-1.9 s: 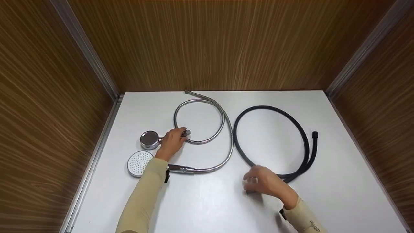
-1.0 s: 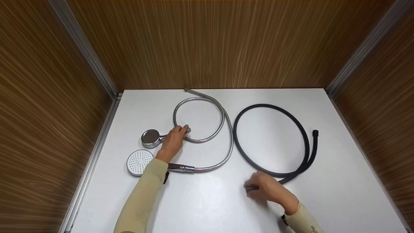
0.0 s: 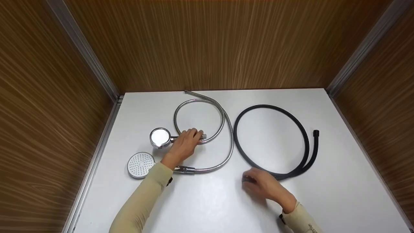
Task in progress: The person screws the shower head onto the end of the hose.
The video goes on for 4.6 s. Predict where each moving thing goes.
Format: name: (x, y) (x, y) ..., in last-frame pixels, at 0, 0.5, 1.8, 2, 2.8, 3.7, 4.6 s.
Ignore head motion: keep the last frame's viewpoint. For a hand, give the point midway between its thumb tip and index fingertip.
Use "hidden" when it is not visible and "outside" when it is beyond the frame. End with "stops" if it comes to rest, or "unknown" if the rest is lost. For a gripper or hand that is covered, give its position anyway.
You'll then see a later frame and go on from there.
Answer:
small chrome shower head: (168, 138) (175, 143) (189, 150) stops
left hand: (205, 135) (213, 143) (229, 157) (229, 158) stops
right hand: (247, 180) (244, 171) (235, 161) (235, 161) (232, 159) stops

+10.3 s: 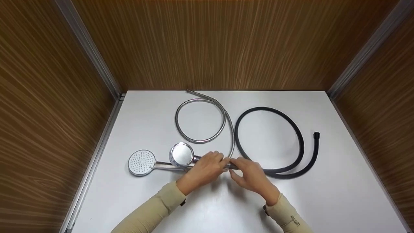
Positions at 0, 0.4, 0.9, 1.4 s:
small chrome shower head: (189, 157) (189, 165) (189, 175) (189, 179)
left hand: (230, 162) (230, 167) (228, 176) (227, 179)
right hand: (233, 164) (233, 170) (232, 178) (231, 180)

